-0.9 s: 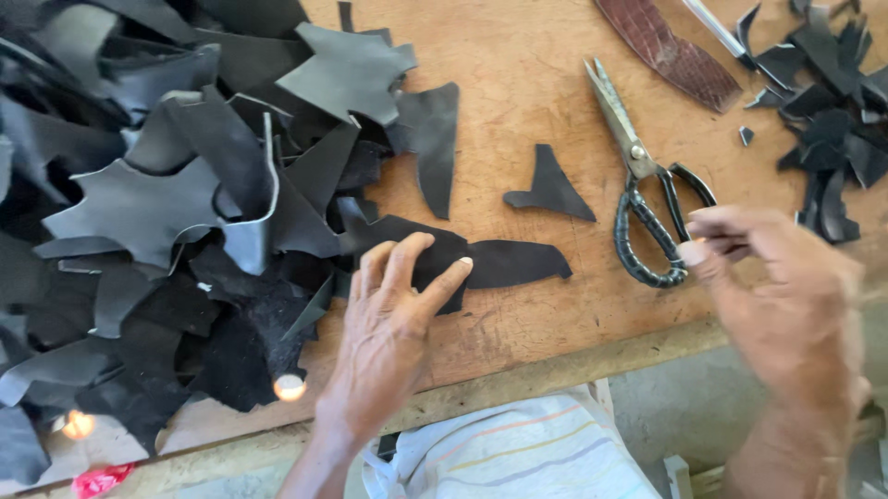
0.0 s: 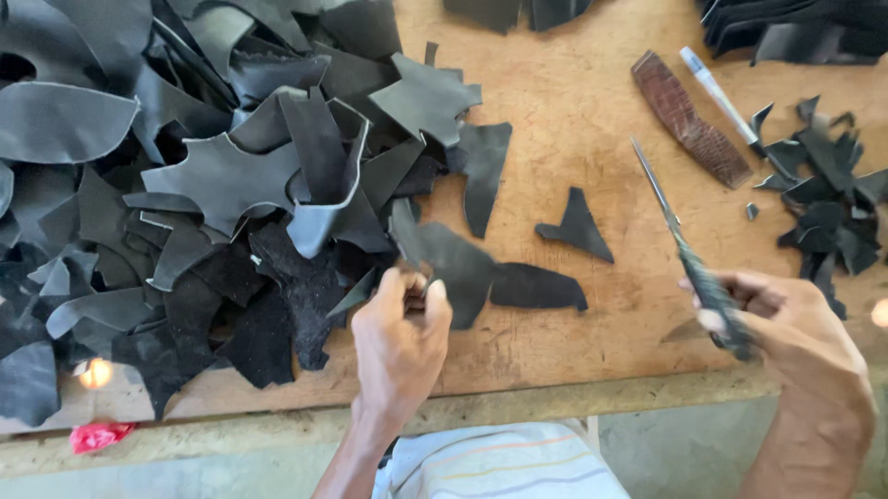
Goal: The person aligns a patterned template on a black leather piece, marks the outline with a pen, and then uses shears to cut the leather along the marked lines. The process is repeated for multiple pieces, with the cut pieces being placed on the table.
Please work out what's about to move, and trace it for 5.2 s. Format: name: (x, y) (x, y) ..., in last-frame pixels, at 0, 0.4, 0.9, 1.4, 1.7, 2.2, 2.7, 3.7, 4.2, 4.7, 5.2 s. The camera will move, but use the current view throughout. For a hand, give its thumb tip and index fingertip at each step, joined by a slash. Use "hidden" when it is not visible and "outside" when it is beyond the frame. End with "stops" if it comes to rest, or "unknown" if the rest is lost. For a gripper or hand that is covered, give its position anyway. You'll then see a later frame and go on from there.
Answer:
black-handled metal shears: (687, 252) (646, 333) (574, 338) (567, 327) (567, 325) (562, 317) (564, 316) (570, 323) (566, 320) (571, 327) (566, 312)
irregular black leather piece: (447, 263) (488, 230) (500, 201) (495, 203) (497, 204) (494, 200) (495, 199) (501, 198) (502, 206) (504, 212) (510, 218)
left hand: (438, 285)/(425, 293) (491, 268)/(474, 222) (520, 227)/(519, 186) (516, 230)/(514, 199) (518, 231)/(517, 201) (515, 226)/(511, 198) (515, 225)/(514, 194) (513, 230)/(515, 200) (516, 234)/(520, 207) (517, 238)/(524, 212) (521, 235)/(531, 227)
right hand: (697, 314)/(698, 270) (626, 392)/(618, 366) (552, 400)/(554, 382) (541, 382)/(561, 374) (540, 377)/(560, 373) (534, 374)/(552, 365) (540, 367)/(555, 369) (547, 381)/(562, 386) (544, 369)/(560, 369) (558, 380)/(566, 384) (544, 367)/(562, 362)

